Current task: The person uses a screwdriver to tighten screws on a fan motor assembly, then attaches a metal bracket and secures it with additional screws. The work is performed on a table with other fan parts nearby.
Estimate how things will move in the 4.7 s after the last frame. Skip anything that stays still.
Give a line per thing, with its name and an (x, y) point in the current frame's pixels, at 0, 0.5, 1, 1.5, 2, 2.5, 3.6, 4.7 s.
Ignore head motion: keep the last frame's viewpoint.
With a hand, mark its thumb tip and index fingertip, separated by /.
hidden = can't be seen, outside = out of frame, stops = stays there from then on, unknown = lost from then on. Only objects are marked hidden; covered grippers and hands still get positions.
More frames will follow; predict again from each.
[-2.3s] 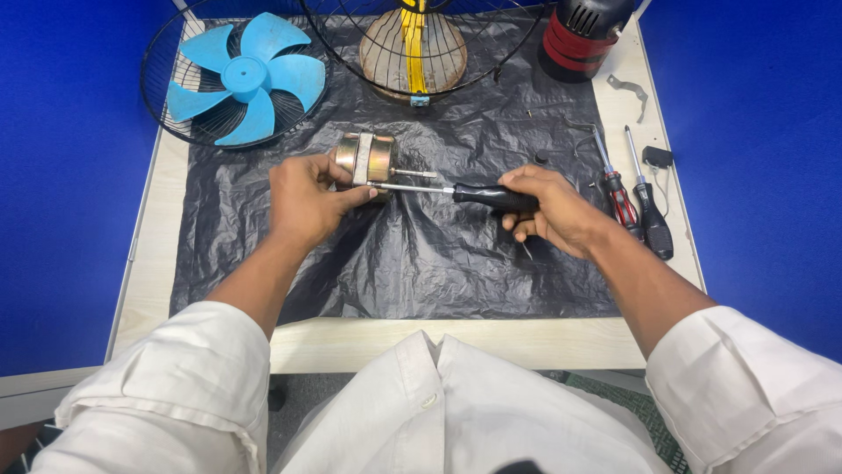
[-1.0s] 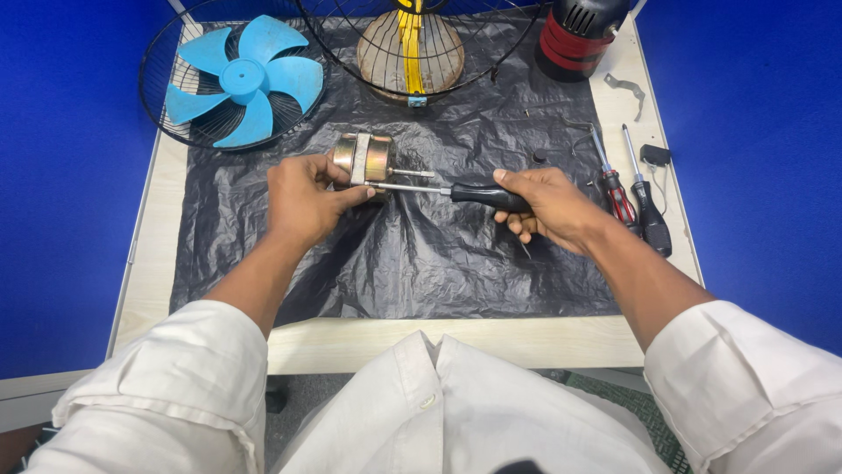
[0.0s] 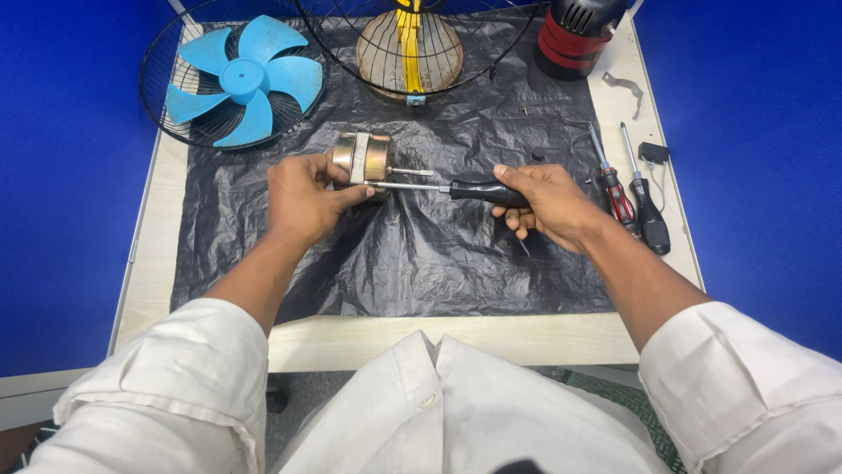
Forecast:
right hand: (501, 170)/(497, 195) (501, 180)/(501, 176) (503, 173)/(502, 187) (501, 166)/(496, 186) (503, 167)/(500, 190) (503, 165)/(500, 191) (503, 173)/(497, 185) (501, 174)/(496, 191)

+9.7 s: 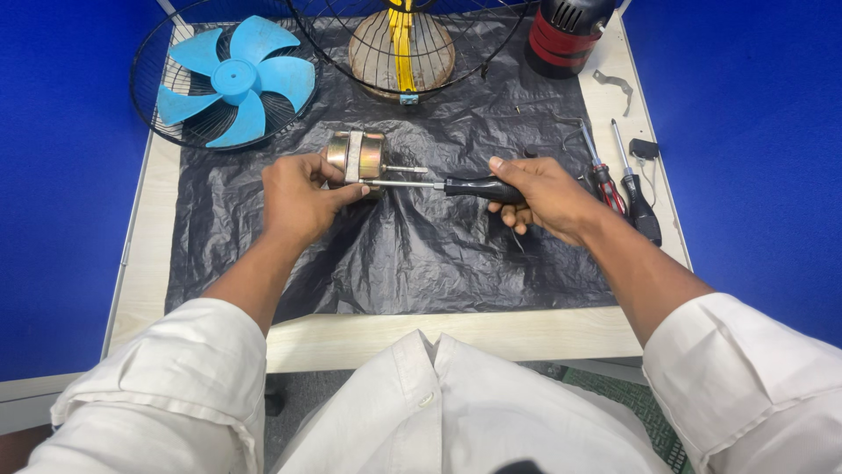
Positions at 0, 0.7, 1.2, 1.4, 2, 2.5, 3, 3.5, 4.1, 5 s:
brass-colored fan motor: (355, 155) (357, 156) (354, 153) (359, 148) (357, 147) (354, 147) (352, 147) (356, 156) (399, 146) (410, 157)
black-handled screwdriver: (457, 187) (460, 187) (506, 152) (508, 159) (509, 173) (519, 173) stops
small metal mounting bracket: (568, 120) (568, 120) (568, 120) (568, 120) (568, 120) (568, 120) (568, 120) (568, 120) (568, 120) (587, 117)
left hand: (361, 191)/(340, 187) (362, 189)/(341, 185) (365, 183)/(333, 163) (372, 181)/(314, 144) (384, 178)/(344, 167) (381, 172)/(342, 161) (380, 183)/(344, 163) (384, 191)/(341, 155) (420, 192)/(367, 105) (431, 215)/(398, 115)
right hand: (495, 166)/(492, 190) (491, 185)/(490, 184) (544, 159)/(537, 163) (525, 177)/(536, 167) (514, 201)/(529, 170) (443, 180)/(444, 156) (428, 170)/(430, 156) (431, 174)/(426, 169) (431, 200)/(424, 193) (565, 129)/(571, 126)

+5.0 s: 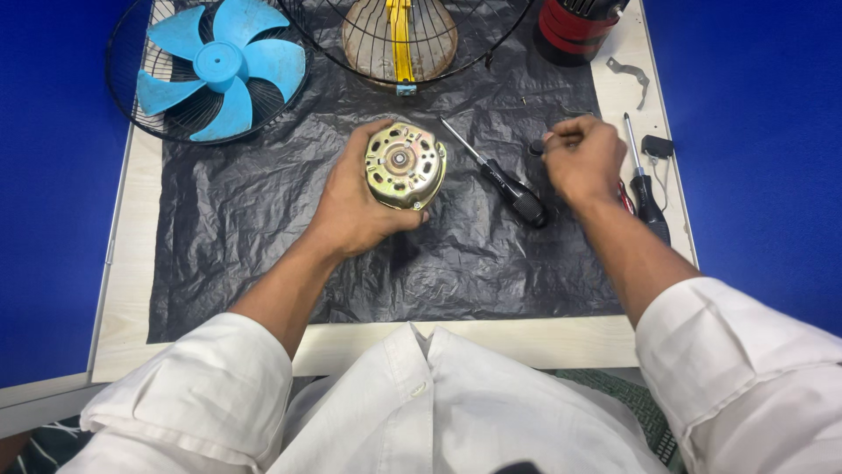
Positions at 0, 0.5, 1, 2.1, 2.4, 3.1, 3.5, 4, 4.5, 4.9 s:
brass-colored fan motor: (404, 165) (406, 165) (414, 164) (420, 160) (436, 162) (413, 154) (401, 156) stops
small metal mounting bracket: (572, 123) (573, 124) (585, 123) (436, 134) (451, 128) (446, 143) (428, 156) (407, 152) (402, 156) (399, 153)
left hand: (424, 218)/(392, 126) (438, 208)/(390, 126) (438, 211)/(405, 128) (438, 207)/(406, 130) (438, 208)/(423, 130) (410, 192)/(386, 125) (426, 204)/(386, 127) (427, 203)/(395, 120) (428, 210)/(397, 115) (428, 212)/(400, 118)
right hand: (549, 135)/(555, 132) (569, 127)/(595, 116) (587, 132)/(596, 124) (450, 148)/(449, 123) (463, 129)/(459, 115) (449, 135)/(453, 126) (434, 147)/(443, 132) (414, 140)/(418, 121) (406, 147)/(414, 128) (403, 149)/(412, 130)

